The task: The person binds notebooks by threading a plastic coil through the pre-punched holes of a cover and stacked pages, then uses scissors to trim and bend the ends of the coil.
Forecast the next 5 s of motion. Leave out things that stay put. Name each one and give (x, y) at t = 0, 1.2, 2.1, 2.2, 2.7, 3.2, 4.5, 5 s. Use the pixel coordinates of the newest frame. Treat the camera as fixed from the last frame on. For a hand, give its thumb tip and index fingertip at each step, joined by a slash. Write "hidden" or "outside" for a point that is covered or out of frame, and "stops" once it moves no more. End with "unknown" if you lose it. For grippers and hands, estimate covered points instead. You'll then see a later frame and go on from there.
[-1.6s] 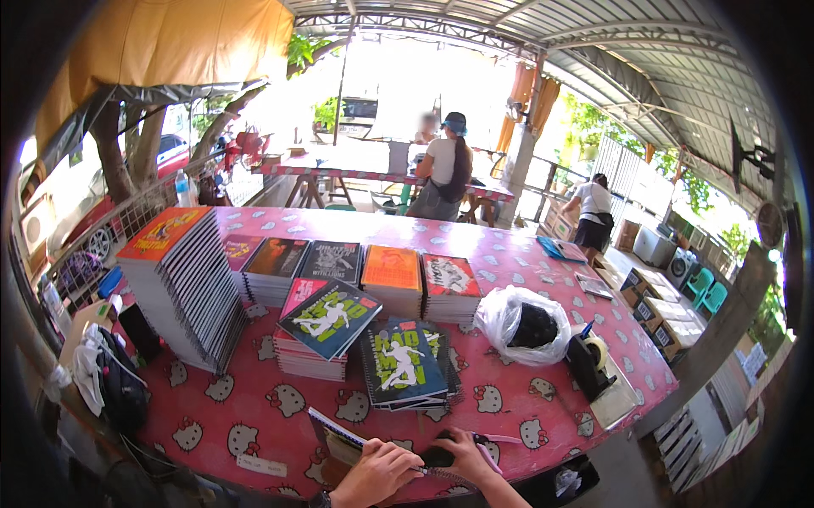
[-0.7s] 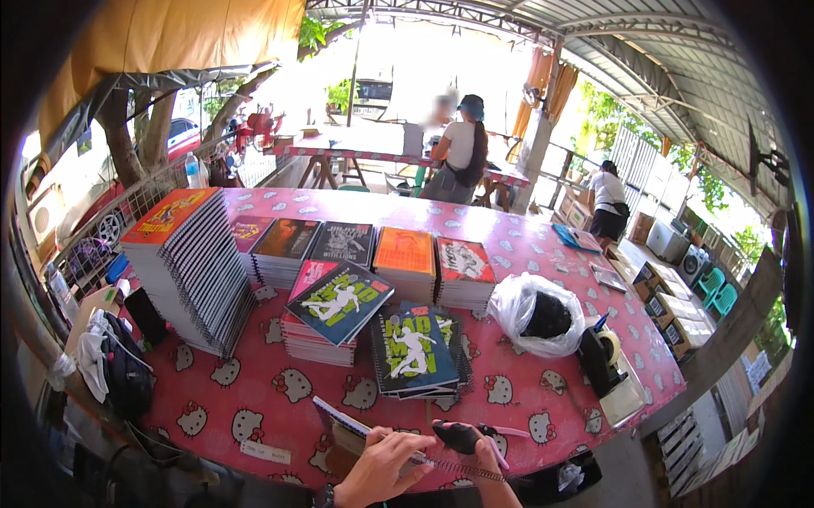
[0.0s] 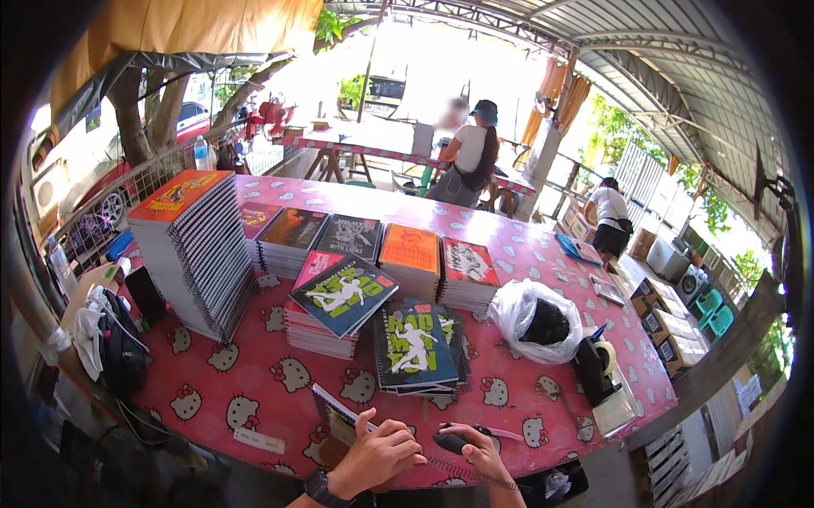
blue badminton notebook: (346, 419) (383, 442) (376, 444) (380, 443) stops
black rubber pad: (453, 442) (429, 453) (401, 432) (411, 432) (402, 423) stops
black plastic spiral coil: (468, 475) hidden (443, 473) (447, 470) (432, 462) (419, 453) (413, 451) (410, 444)
left hand: (422, 461)/(421, 452) (397, 454)/(384, 438) (384, 445)/(373, 427) (384, 444)/(374, 426) (384, 442)/(372, 386) (357, 415)/(327, 372) (366, 422)/(335, 380) (360, 415)/(336, 378)
right hand: (463, 449)/(444, 432) (442, 465)/(430, 448) (420, 439)/(417, 429) (425, 438)/(417, 430) (414, 426)/(404, 421) (409, 422)/(400, 416) (425, 425)/(405, 423) (414, 424)/(402, 421)

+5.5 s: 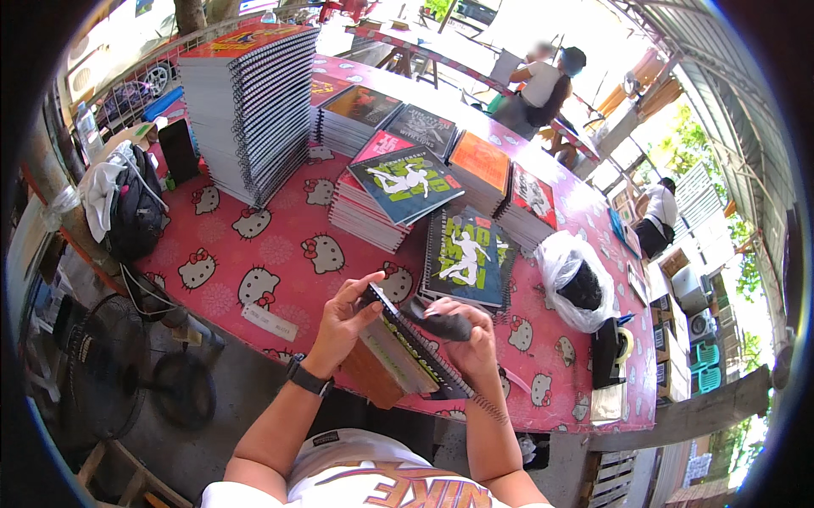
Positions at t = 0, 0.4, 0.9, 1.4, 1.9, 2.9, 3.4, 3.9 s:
blue badminton notebook: (407, 349) (407, 346) (409, 349) (406, 352) (433, 365) (509, 287) (470, 258) (470, 258)
blue badminton notebook: (406, 183) (406, 183) (406, 183) (406, 183) (406, 183) (406, 183) (408, 181) (373, 198)
black rubber pad: (440, 323) (411, 303) (400, 294) (535, 318) (529, 352) stops
black plastic spiral coil: (441, 359) (434, 353) (429, 358) (421, 352) (445, 363) (563, 311) (504, 273) (504, 273)
left hand: (384, 309)/(382, 273) (382, 306)/(381, 274) (373, 305)/(377, 278) (375, 301)/(381, 289) (449, 362)/(456, 351) (367, 274)/(359, 249) (380, 210)/(378, 221) (338, 216)/(335, 207)
right hand: (452, 329)/(434, 324) (426, 309)/(419, 309) (420, 303)/(411, 300) (534, 330)/(536, 324) (458, 381)/(468, 359) (555, 288)/(554, 281) (509, 298)/(514, 284) (504, 359)/(503, 354)

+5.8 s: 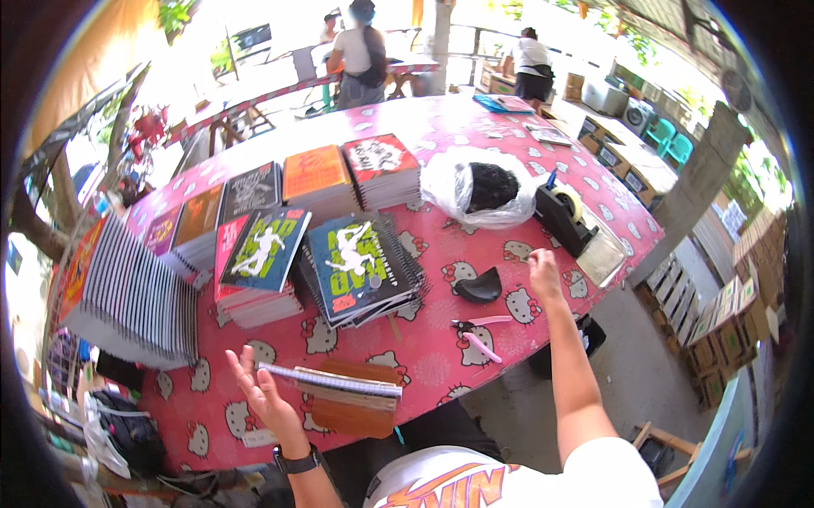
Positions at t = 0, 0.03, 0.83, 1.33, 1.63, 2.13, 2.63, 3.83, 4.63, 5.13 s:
blue badminton notebook: (328, 380) (332, 377) (313, 380) (310, 381) (311, 381) (310, 378) (312, 376) (316, 377) (336, 383) (336, 386)
black rubber pad: (478, 286) (478, 286) (478, 286) (478, 286) (478, 286) (475, 289) (472, 287) (405, 355) (384, 364) (369, 366)
black plastic spiral coil: (530, 258) (530, 258) (422, 375) (417, 386) (414, 387) (429, 393) (482, 394) (439, 379) (419, 391) (405, 395)
left hand: (258, 370)/(229, 350) (282, 379)/(237, 353) (387, 394)/(385, 380) (383, 390)/(383, 383) (397, 394)/(391, 386) (398, 391)/(390, 387) (379, 379)/(379, 371) (386, 392)/(372, 381) (360, 393)/(338, 370) (350, 391)/(322, 364)
right hand: (525, 264)/(529, 253) (524, 262)/(526, 252) (416, 384)/(408, 372) (414, 389)/(402, 382) (414, 387)/(399, 362) (472, 309)/(486, 276) (467, 300)/(486, 274) (434, 349)/(399, 352) (391, 375)/(378, 363) (377, 368)/(360, 367)

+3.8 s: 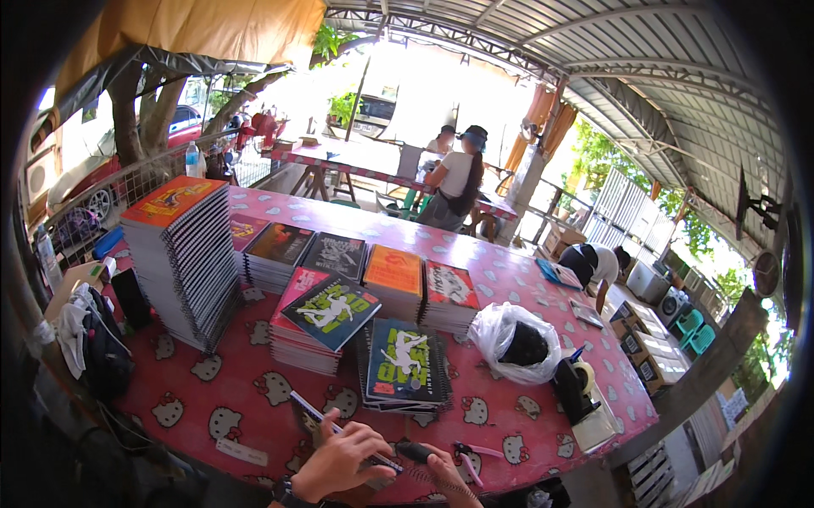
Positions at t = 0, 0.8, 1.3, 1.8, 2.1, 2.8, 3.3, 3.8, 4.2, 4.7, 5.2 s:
blue badminton notebook: (333, 432) (348, 445) (347, 447) (347, 447) (344, 451) (344, 448) (348, 455) (353, 456) (349, 458) (380, 464) (375, 464)
black rubber pad: (413, 451) (401, 448) (392, 443) (375, 444) (357, 442) (360, 436) (346, 431) (348, 433) (343, 431) (418, 449) (416, 449)
black plastic spiral coil: (432, 480) (419, 480) (410, 478) (406, 478) (403, 476) (390, 466) (381, 461) (378, 460) (366, 461) (396, 462) (382, 460)
left hand: (391, 470)/(384, 457) (366, 462)/(359, 436) (359, 456)/(350, 424) (353, 454)/(341, 410) (350, 455)/(333, 406) (308, 417)/(297, 390) (303, 415)/(300, 393) (312, 416)/(312, 393) (306, 417)/(309, 397) (350, 440)/(348, 427) (373, 461)/(376, 448)
right hand: (442, 454)/(406, 447) (406, 458)/(392, 446) (402, 447)/(379, 442) (375, 443)/(366, 430) (369, 438)/(359, 428) (365, 437)/(351, 423) (355, 432)/(343, 418) (365, 440)/(346, 418) (362, 442)/(347, 415) (418, 463)/(430, 435) (375, 461)/(386, 444)

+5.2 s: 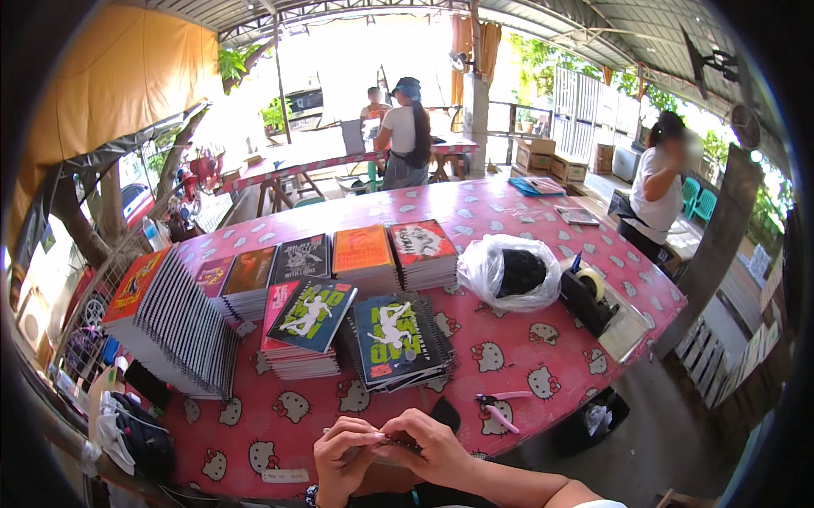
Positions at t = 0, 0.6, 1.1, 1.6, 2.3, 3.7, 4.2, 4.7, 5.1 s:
blue badminton notebook: (390, 448) (387, 437) (405, 352) (403, 326) stops
blue badminton notebook: (312, 314) (312, 314) (312, 314) (316, 314) (358, 448) (405, 443) (372, 440) (356, 455) (361, 449)
black plastic spiral coil: (397, 443) (393, 433) (367, 345) (370, 326) (370, 326) (370, 326) (370, 326) (370, 326) hidden
wooden notebook holder: (384, 476) (384, 476) (384, 476) (384, 476) (384, 476) (384, 476) (381, 460) stops
left hand: (388, 446)/(384, 434) (378, 433)/(367, 418) (367, 386)/(348, 374) (317, 335)/(321, 350) (283, 441)/(281, 421) (287, 448)/(276, 425) (324, 471)/(299, 449) (297, 473)/(283, 468) outside
right hand: (385, 447)/(391, 428) (405, 448)/(397, 429) (390, 337)/(378, 309) (386, 365)/(391, 337) (404, 423)/(402, 393) (406, 452)/(409, 429) (416, 479)/(412, 440) (487, 438)/(475, 431) (505, 466)/(499, 467)

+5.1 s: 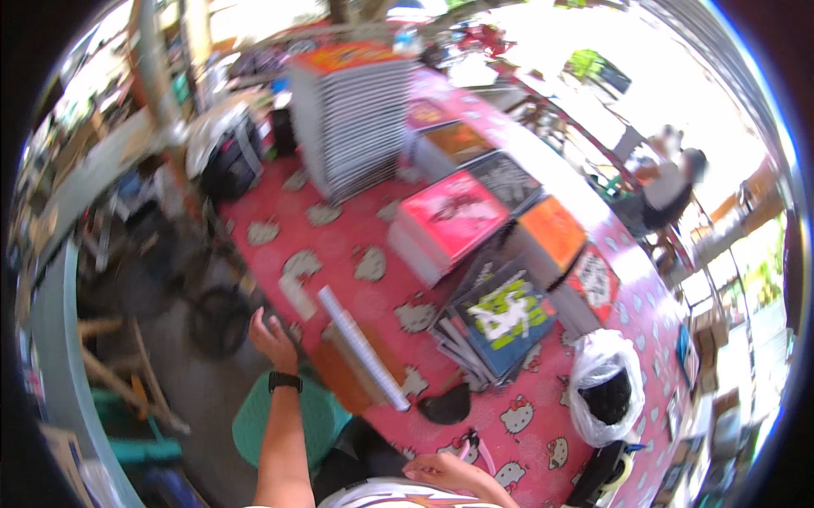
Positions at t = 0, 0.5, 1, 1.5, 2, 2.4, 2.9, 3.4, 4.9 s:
green plastic stool: (293, 423) (284, 425) (256, 407) (248, 421) (247, 418) (259, 406) stops
left hand: (268, 319)/(256, 312) (245, 436)/(238, 437) (202, 428)/(198, 419) (185, 442)/(179, 435) (187, 441)/(183, 437) (232, 452)/(215, 445) outside outside/(297, 507) (375, 369)/(372, 360)
right hand: (408, 477)/(406, 471) (343, 448)/(352, 441) (287, 421)/(297, 414) (436, 377)/(435, 378) (445, 357)/(436, 359) (362, 481)/(358, 488) outside outside (440, 325)/(446, 320)

